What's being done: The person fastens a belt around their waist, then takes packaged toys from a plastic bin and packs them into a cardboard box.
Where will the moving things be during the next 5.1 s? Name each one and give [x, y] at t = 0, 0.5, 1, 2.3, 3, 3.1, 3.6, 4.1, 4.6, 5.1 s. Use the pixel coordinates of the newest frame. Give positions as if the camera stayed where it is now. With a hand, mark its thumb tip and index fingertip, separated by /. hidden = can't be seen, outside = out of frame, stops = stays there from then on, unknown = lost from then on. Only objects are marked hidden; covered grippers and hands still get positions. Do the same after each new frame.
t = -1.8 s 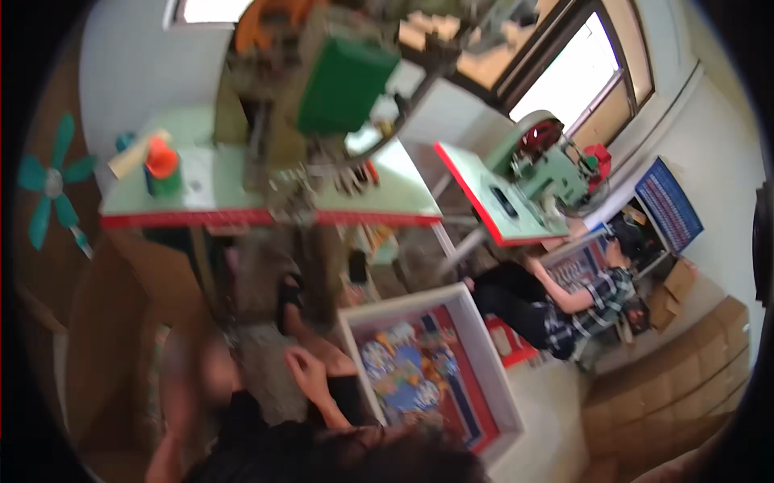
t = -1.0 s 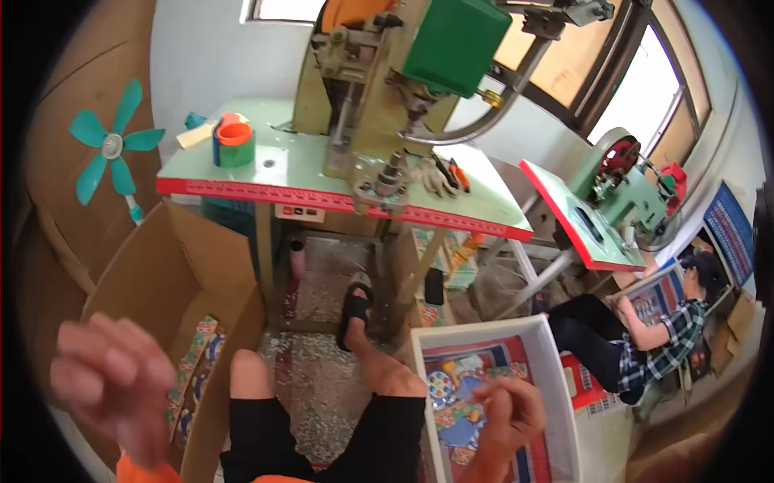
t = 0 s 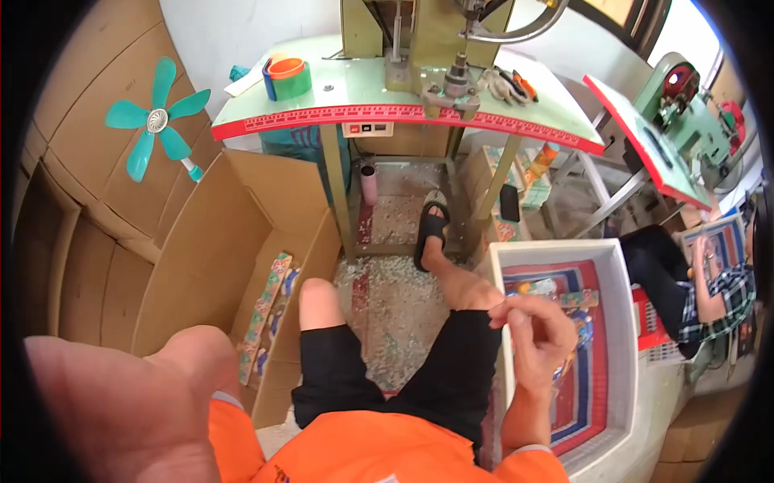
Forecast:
right hand: [513, 310]/[510, 301] [506, 308]/[504, 299] [496, 310]/[494, 300] [414, 314]/[410, 312] [413, 316]/[408, 314] stops

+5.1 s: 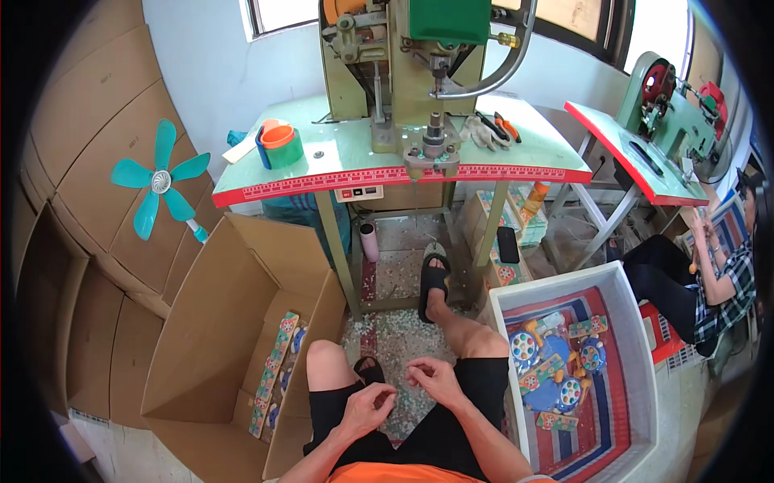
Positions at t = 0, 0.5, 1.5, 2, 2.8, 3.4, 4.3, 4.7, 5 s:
left hand: [394, 397]/[393, 391] [398, 398]/[398, 392] [398, 399]/[398, 389] [398, 403]/[398, 394] [399, 405]/[397, 395] [399, 405]/[400, 393] [357, 380]/[355, 371] [314, 451]/[319, 438] [328, 467]/[335, 457]
right hand: [411, 370]/[406, 367] [414, 373]/[410, 370] [426, 366]/[424, 367] [422, 368]/[420, 369] [421, 370]/[418, 370] [420, 371]/[418, 370] [395, 287]/[393, 288] [466, 382]/[465, 376] [467, 453]/[458, 446]

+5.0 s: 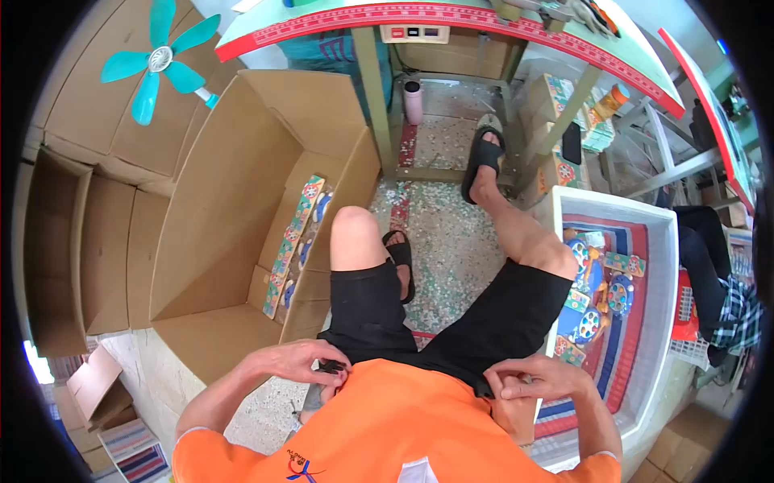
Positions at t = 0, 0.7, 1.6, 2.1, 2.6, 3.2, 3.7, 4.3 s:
left hand: [340, 384]/[350, 368] [384, 368]/[386, 373] [384, 355]/[400, 334] [409, 392]/[424, 343] [401, 399]/[413, 382] [404, 369]/[413, 352] [406, 380]/[417, 359] [407, 376]/[418, 355]
right hand: [502, 394]/[491, 378] [474, 411]/[472, 409] [442, 358]/[426, 355] [414, 389]/[412, 368] [417, 396]/[418, 385] [431, 378]/[432, 367] [425, 390]/[426, 375] [431, 381]/[426, 363]

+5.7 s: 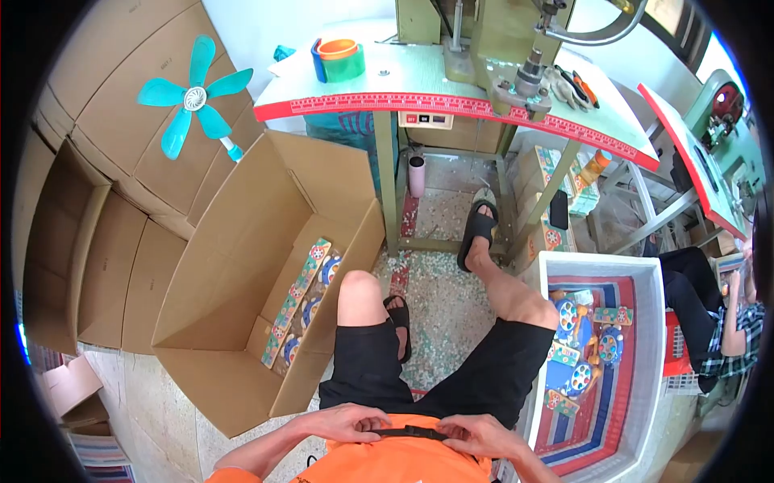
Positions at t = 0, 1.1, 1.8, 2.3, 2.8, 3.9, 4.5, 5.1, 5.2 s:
packaged blue whack-a-mole toy: hidden hidden hidden hidden [565, 332] [565, 332] [565, 323] [630, 319] [638, 319]
left hand: [380, 439]/[391, 422] [400, 353]/[403, 339] [397, 348]/[401, 333] [431, 441]/[442, 437] [435, 362]/[443, 354] [570, 296]/[573, 286] [568, 288]/[571, 281] [609, 296]/[616, 257] [631, 300]/[640, 256]
right hand: [445, 442]/[441, 424] [487, 376]/[482, 371] [492, 363]/[491, 355] [536, 358]/[539, 347] [550, 368]/[559, 361] [550, 365]/[546, 370] [547, 340]/[545, 341] [637, 352]/[641, 354] [650, 354]/[656, 353]

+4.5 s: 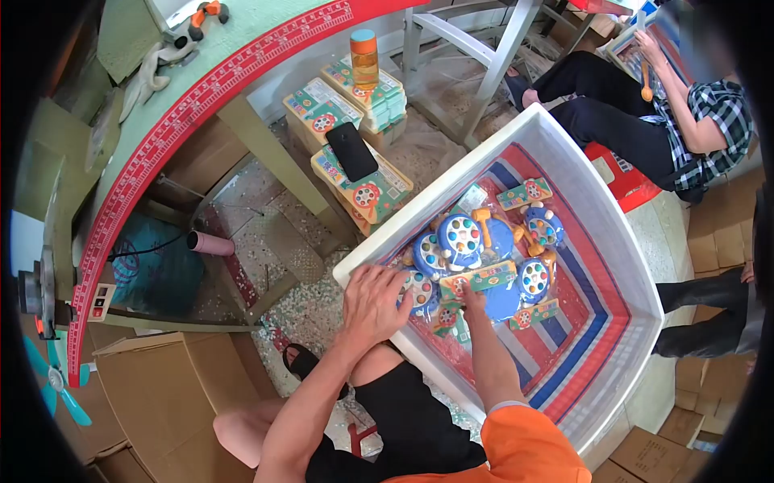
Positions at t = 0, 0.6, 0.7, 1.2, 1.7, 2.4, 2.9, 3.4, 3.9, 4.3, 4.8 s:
packaged blue whack-a-mole toy: [467, 257] [530, 326] [529, 392] outside outside outside outside outside [87, 398] [84, 388] [91, 416]
left hand: [407, 290]/[405, 275] [447, 348]/[412, 277] [471, 421]/[441, 328] outside outside outside outside unknown
right hand: [463, 281]/[462, 281] [578, 332]/[587, 327] [597, 376]/[610, 367] outside outside outside outside unknown

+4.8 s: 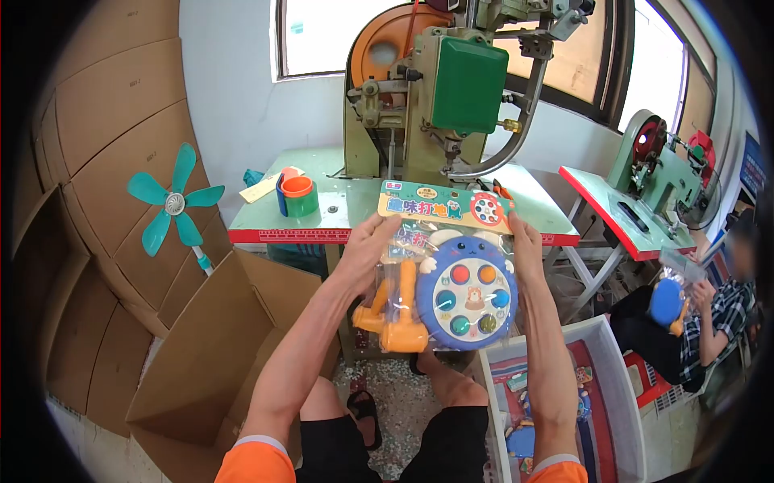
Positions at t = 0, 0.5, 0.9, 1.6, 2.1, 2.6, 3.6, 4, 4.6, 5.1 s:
packaged blue whack-a-mole toy: [447, 272] [476, 325] [498, 332] [494, 292] [492, 291] [509, 326] [507, 312] [506, 313] [485, 390] [417, 401]
packaged blue whack-a-mole toy: hidden [413, 278] [427, 280] [424, 260] [423, 259] [455, 272] [451, 301] [451, 302] [431, 380] [379, 378]
packaged blue whack-a-mole toy: hidden hidden hidden hidden hidden [382, 284] [428, 233] [427, 234] [397, 288] [222, 359]
left hand: [397, 216]/[408, 217] [390, 233]/[393, 214] [391, 221]/[377, 198] [390, 188]/[377, 175] [391, 189]/[377, 179] [398, 209]/[390, 194] [394, 175]/[388, 171] [396, 176]/[388, 173] [355, 295]/[371, 296] [192, 347]/[195, 345]
right hand: [511, 213]/[496, 221] [536, 257]/[521, 257] [511, 242]/[499, 253] [503, 201]/[496, 217] [501, 200]/[493, 215] [530, 234]/[517, 236] [501, 216]/[492, 226] [501, 218]/[491, 227] [483, 272]/[473, 276] [421, 289]/[414, 291]

